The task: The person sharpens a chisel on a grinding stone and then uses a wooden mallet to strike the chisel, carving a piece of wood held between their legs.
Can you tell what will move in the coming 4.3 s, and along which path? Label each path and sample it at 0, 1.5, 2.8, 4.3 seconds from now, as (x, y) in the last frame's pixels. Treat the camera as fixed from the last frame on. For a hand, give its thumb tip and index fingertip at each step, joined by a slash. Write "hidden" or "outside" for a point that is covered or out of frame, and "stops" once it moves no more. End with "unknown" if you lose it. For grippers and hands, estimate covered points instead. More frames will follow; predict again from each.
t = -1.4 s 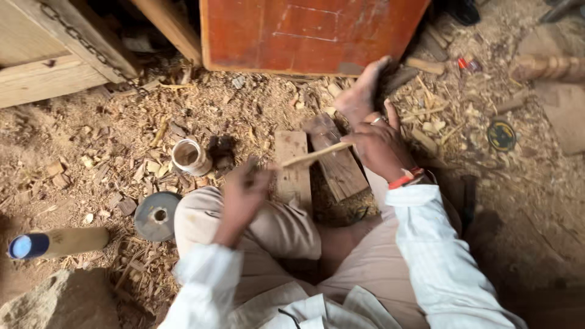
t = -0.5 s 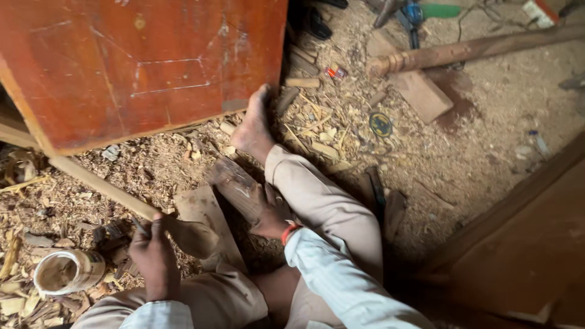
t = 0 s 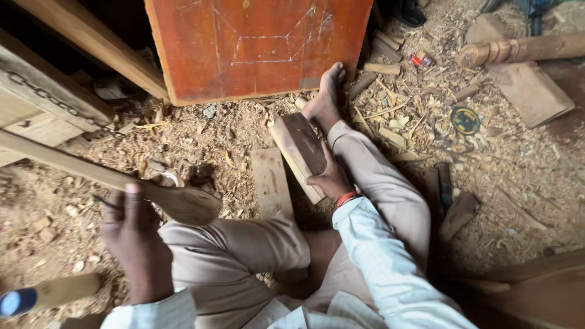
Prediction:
long wooden spoon: (114, 180) (251, 165) (262, 170) (262, 170)
thin metal chisel: (108, 203) (250, 170) hidden (256, 183)
thick dark wooden block: (301, 157) (275, 230) (272, 254) (277, 239)
left hand: (131, 183)/(140, 188) (259, 177)/(254, 178) (201, 218)/(206, 214) (256, 189)/(257, 182)
right hand: (308, 180)/(322, 139) (300, 191)/(297, 183) (302, 236)/(294, 225) (385, 161)/(389, 161)

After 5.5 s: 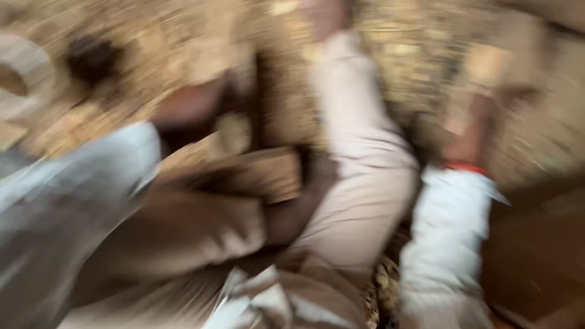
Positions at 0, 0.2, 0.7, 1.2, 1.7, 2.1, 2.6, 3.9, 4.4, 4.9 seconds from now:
thin metal chisel: (240, 102) (243, 102) (219, 110) (228, 95) (236, 91) (234, 89) (239, 83) (236, 96) (232, 79) (241, 89)
two-tone wooden mallet: (423, 172) (423, 172) (423, 172) (441, 141) (289, 69) (303, 39) (265, 61) (253, 67) (291, 44) (259, 65)
short wooden offcut: (483, 78) (451, 105) (459, 111) stops
left hand: (230, 92)/(232, 103) (240, 93)/(238, 104) (219, 122)/(213, 113) (225, 92)/(223, 103) (232, 95)/(232, 99) (228, 100)/(232, 92) (226, 97)/(229, 86) (231, 99)/(233, 98) (228, 96)/(228, 91) (227, 98)/(229, 93)
right hand: (436, 116)/(465, 99) (397, 81)/(429, 59) outside (406, 102)/(424, 92) (299, 113)/(297, 79) (293, 94)/(312, 40) (281, 103)/(275, 55) (288, 95)/(265, 50) (280, 84)/(287, 27) (280, 101)/(266, 59)

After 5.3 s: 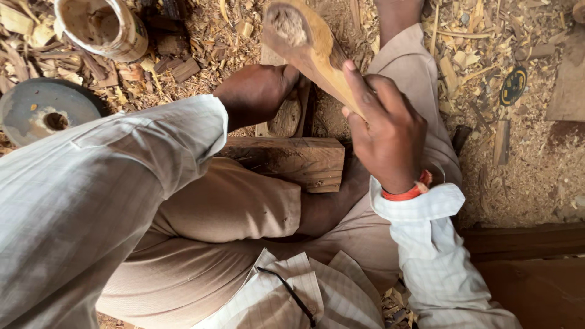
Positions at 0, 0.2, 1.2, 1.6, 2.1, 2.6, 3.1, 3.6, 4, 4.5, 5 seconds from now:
thin metal chisel: (300, 82) (300, 74) (298, 61) (302, 76) (298, 65) (298, 72) (300, 65) (298, 73) (302, 66) (300, 67) (299, 71)
two-tone wooden mallet: (315, 55) (350, 49) (367, 45) (323, 56) (361, 44) (334, 56) (348, 45) (335, 60) (388, 46) (372, 52) (330, 58)
left hand: (284, 84)/(287, 78) (288, 84)/(291, 76) (294, 79)/(290, 87) (295, 85)/(292, 80) (292, 76)/(291, 88) (294, 80)/(293, 85) (295, 83)/(294, 87) (299, 83)/(297, 82) (295, 86)/(293, 79) stops
right hand: (356, 106)/(363, 60) (357, 99)/(380, 58) (364, 93)/(392, 36) (355, 106)/(365, 56) (363, 89)/(383, 38) (355, 97)/(371, 36) (357, 96)/(373, 35) (357, 111)/(367, 53) (376, 88)/(414, 34) (366, 94)/(397, 43) (357, 103)/(366, 51)

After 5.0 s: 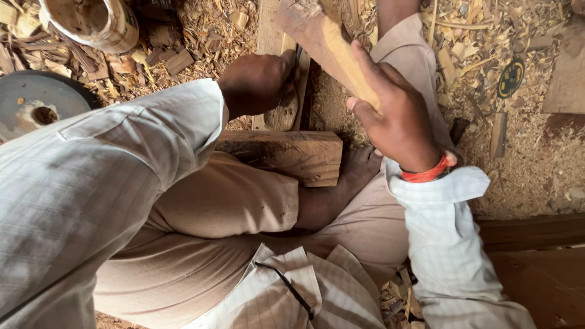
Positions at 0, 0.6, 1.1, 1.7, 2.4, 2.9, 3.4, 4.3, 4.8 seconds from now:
thin metal chisel: (296, 60) (296, 56) (296, 56) (298, 62) (299, 46) (296, 51) (301, 50) (295, 57) (301, 57)
two-tone wooden mallet: (329, 48) (341, 42) (355, 38) (328, 45) (386, 40) (374, 41) (392, 34) (332, 45) (385, 39)
left hand: (294, 79)/(286, 71) (290, 78)/(285, 69) (289, 81)/(284, 76) (299, 75)/(287, 69) (292, 72)/(288, 59) (288, 76)/(285, 68) (295, 75)/(287, 61) (293, 79)/(284, 70) (294, 77)/(284, 65)
right hand: (356, 95)/(367, 40) (356, 96)/(369, 35) (357, 97)/(380, 40) (349, 90)/(366, 43) (374, 73)/(413, 24) (354, 76)/(390, 27) (372, 66)/(413, 20) (347, 92)/(363, 38) (364, 76)/(400, 27)

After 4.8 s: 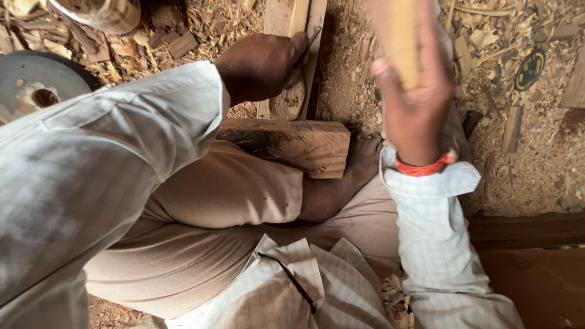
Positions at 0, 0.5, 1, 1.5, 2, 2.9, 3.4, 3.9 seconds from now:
thin metal chisel: (308, 46) (298, 53) (303, 33) (301, 36) (304, 37) (302, 47) (304, 36) (298, 50)
two-tone wooden mallet: (398, 27) (333, 38) (397, 35) (375, 30) (393, 33) (368, 42) (410, 47) (347, 43)
left hand: (300, 68)/(290, 55) (296, 74)/(284, 66) (297, 62)/(287, 50) (301, 67)/(288, 55) (301, 64)/(290, 53) (296, 74)/(289, 59) (290, 63)/(287, 42) (296, 65)/(280, 55)
right hand: (374, 67)/(415, 15) (351, 81)/(365, 27) (372, 58)/(415, 8) (359, 62)/(370, 29) (370, 55)/(399, 5) (364, 74)/(380, 23) (382, 51)/(397, 23) (357, 70)/(372, 22)

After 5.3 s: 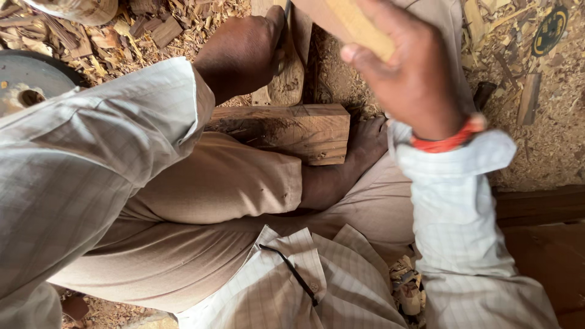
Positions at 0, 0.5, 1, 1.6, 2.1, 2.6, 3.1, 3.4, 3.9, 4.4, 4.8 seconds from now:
long wooden spoon: (288, 75) (288, 75) (288, 75) (288, 75) (288, 75) (288, 75) (285, 70) (271, 4) (252, 3) (285, 22) outside
thick dark wooden block: (279, 131) (279, 131) (279, 131) (279, 131) (279, 131) (279, 131) (279, 131) (279, 131) (279, 131) (275, 128) (260, 126)
two-tone wooden mallet: (346, 18) (379, 18) (392, 20) (351, 23) (388, 23) (394, 18) (384, 28) (368, 36) (352, 45) (359, 74) (359, 74)
left hand: (281, 45)/(268, 26) (279, 49)/(267, 27) (279, 25)/(276, 18) (259, 42)/(269, 10) (277, 42)/(272, 22) (282, 49)/(268, 23) (287, 37)/(278, 21) (254, 17)/(288, 17) (260, 34)/(276, 22) (282, 25)/(263, 12) outside
right hand: (352, 45)/(359, 5) (352, 32)/outside (373, 34)/(379, 8) (351, 49)/(366, 6) (356, 18)/outside (361, 26)/(363, 6) (379, 50)/(390, 13) (363, 66)/(373, 46) (344, 77)/(367, 52) (313, 156)/(291, 125) (298, 157)/(271, 116)

